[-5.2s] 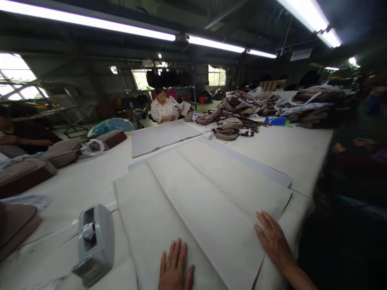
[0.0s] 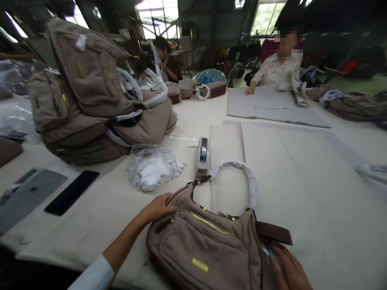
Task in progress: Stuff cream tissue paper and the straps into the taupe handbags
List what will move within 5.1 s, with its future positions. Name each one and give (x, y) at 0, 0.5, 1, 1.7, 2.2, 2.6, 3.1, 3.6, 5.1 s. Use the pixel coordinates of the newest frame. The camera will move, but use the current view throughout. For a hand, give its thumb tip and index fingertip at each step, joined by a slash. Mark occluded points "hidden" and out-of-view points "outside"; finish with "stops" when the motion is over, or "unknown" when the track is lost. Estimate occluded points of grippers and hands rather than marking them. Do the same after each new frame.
taupe handbag with wrapped handle: (204, 246) (196, 257) (168, 250) (157, 263) (132, 276) (130, 270) (138, 243) (137, 244) hidden
coiled dark brown strap: (272, 239) (272, 239) (272, 239) (272, 239) (199, 242) (180, 197) stops
left hand: (176, 207)/(180, 197) (202, 234)/(208, 238) (153, 247)/(161, 251) (141, 249)/(151, 254) (107, 256)/(117, 258) (112, 257)/(121, 255) (117, 252)/(125, 247) (140, 247)/(146, 242) unknown
right hand: (274, 263)/(273, 246) (265, 263)/(264, 246) (262, 263)/(263, 247) (259, 273)/(260, 252) (203, 252)/(196, 238) (191, 236)/(185, 223) (198, 219)/(193, 211) (205, 177)/(203, 179) unknown

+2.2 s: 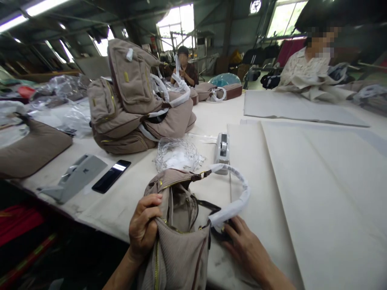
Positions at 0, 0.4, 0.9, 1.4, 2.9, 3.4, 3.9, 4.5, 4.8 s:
taupe handbag with wrapped handle: (172, 238) (168, 235) (171, 217) (168, 220) hidden hidden hidden (155, 206) (155, 202)
coiled dark brown strap: (221, 230) (207, 181) stops
grey tape dispenser: (223, 152) (223, 152) (223, 152) (222, 150) hidden (221, 143) (221, 138) stops
cream tissue paper sheet: (257, 189) (257, 189) (257, 189) (257, 189) (257, 189) (257, 189) (257, 189) (261, 197) (257, 186)
left hand: (155, 215)/(163, 217) (156, 220)/(162, 219) (158, 217)/(164, 215) (172, 221)/(177, 218) unknown
right hand: (227, 236)/(221, 223) (214, 222)/(209, 209) (221, 207)/(216, 199) (226, 171)/(223, 172) unknown

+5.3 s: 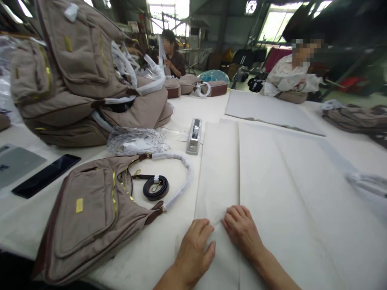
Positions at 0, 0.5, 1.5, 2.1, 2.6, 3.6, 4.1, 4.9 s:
cream tissue paper sheet: (219, 193) (231, 201) (220, 193) (224, 200) (226, 202) (227, 203) (226, 204) (222, 217)
left hand: (207, 241)/(213, 231) (209, 238)/(212, 227) (241, 289)/(238, 272) (201, 220)/(200, 229) (202, 214)/(198, 221) (200, 220)/(200, 225) (205, 215)/(204, 218) (187, 223)/(187, 219)
right hand: (230, 221)/(228, 221) (274, 223)/(268, 217) (202, 216)/(203, 217) (207, 216)/(205, 216) (209, 217)/(208, 222) (205, 215)/(208, 221) (206, 217)/(206, 225) (226, 216)/(228, 213)

